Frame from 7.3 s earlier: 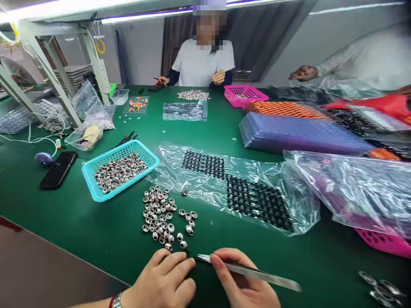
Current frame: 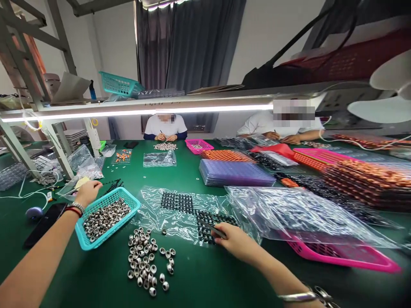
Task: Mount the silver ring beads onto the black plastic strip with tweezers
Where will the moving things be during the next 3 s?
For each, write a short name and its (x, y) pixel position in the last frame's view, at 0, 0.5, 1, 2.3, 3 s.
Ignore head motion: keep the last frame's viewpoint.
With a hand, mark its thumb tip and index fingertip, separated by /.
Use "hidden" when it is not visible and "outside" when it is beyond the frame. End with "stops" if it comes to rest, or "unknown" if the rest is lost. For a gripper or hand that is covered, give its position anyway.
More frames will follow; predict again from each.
metal tweezers: (215, 229) (216, 230) (248, 219) outside outside
black plastic strip: hidden hidden (235, 230) outside outside
right hand: (214, 237)/(214, 237) (215, 240)/(219, 240) (235, 225)/(231, 228) outside outside

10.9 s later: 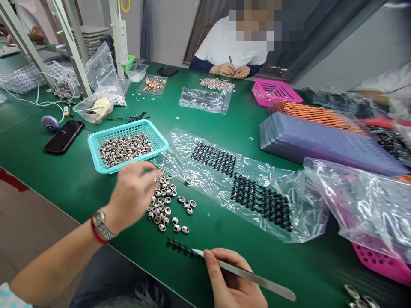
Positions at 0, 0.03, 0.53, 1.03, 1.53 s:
metal tweezers: (242, 272) (242, 272) (233, 266) (232, 263) (231, 262)
left hand: (152, 181)/(159, 175) (163, 193)/(168, 192) (190, 239)/(191, 236) (174, 253)/(182, 250) (175, 250)/(179, 247)

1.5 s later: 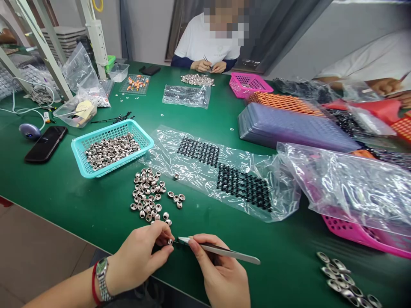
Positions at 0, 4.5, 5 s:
black plastic strip: (181, 242) (190, 246) (190, 246)
silver ring bead: (170, 242) (184, 275) (181, 273)
left hand: (168, 247)/(172, 243) (194, 288)/(192, 277) (195, 284)/(192, 274)

